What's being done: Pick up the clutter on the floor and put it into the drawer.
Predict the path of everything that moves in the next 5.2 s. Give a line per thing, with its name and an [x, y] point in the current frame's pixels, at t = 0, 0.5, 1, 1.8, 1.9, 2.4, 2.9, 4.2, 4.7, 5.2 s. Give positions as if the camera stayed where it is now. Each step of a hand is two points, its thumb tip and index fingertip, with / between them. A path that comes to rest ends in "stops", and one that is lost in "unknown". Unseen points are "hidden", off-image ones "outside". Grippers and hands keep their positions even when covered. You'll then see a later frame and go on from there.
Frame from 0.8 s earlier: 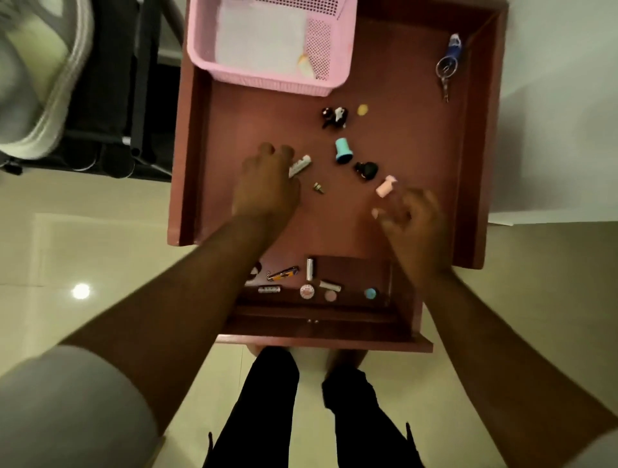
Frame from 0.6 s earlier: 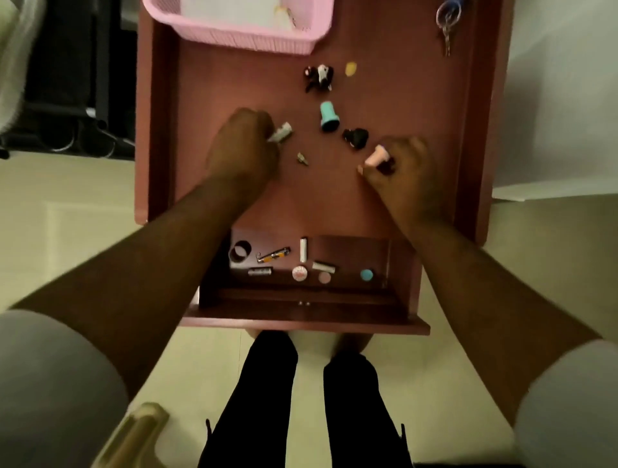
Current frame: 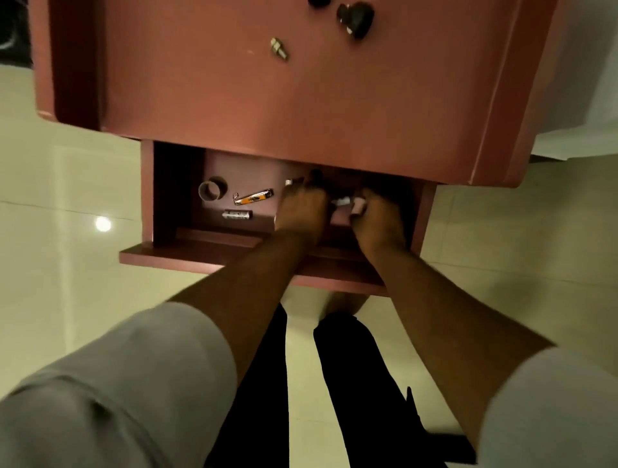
small metal bolt: [279, 48] [279, 48] [278, 51] [296, 162] [298, 171] [304, 210] stops
small black toy: [356, 19] [356, 19] [362, 22] [340, 228] [339, 228] [345, 231] stops
teal stamp with dark base: [319, 3] [319, 3] [319, 3] [319, 3] [319, 3] [319, 3] [299, 36] [264, 223] stops
black and white figurine: outside outside outside outside outside outside outside [333, 235] [329, 235] [335, 226]
left hand: [323, 201]/[323, 188] [333, 190]/[330, 193] [298, 53]/[282, 46] [311, 195]/[310, 195] [313, 198]/[311, 198] [305, 59]/[301, 58] [302, 29]/[295, 33] [261, 233]/[254, 212] [264, 223]/[267, 218] outside
right hand: [358, 204]/[354, 194] [353, 205]/[350, 198] [346, 35]/outside [345, 223]/[342, 211] [345, 221]/[341, 210] [356, 138]/[356, 135] outside [325, 234]/[324, 228] [343, 231]/[328, 224] outside

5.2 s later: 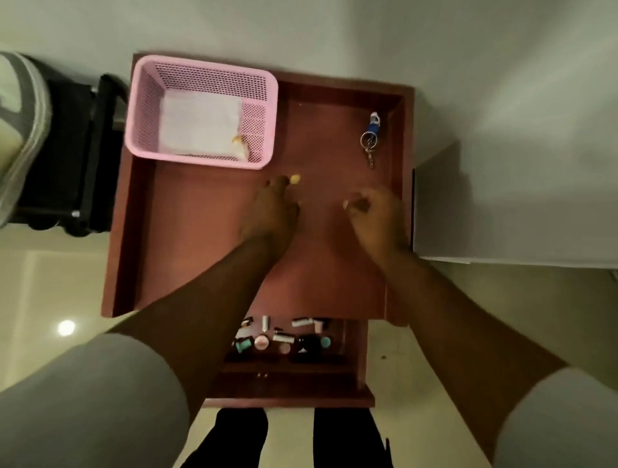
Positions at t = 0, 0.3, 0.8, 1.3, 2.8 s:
small yellow piece: [295, 178] [300, 180] [289, 226] hidden hidden
key with blue keychain: [369, 139] [364, 135] [346, 182] [295, 336] hidden
left hand: [297, 200]/[289, 180] [298, 182]/[297, 180] [293, 233]/[292, 219] [240, 349]/[246, 347] [247, 307]/[243, 259]
right hand: [346, 201]/[347, 189] [362, 138]/[363, 122] [346, 188]/[347, 187] [298, 346]/[288, 322] [311, 304]/[289, 274]

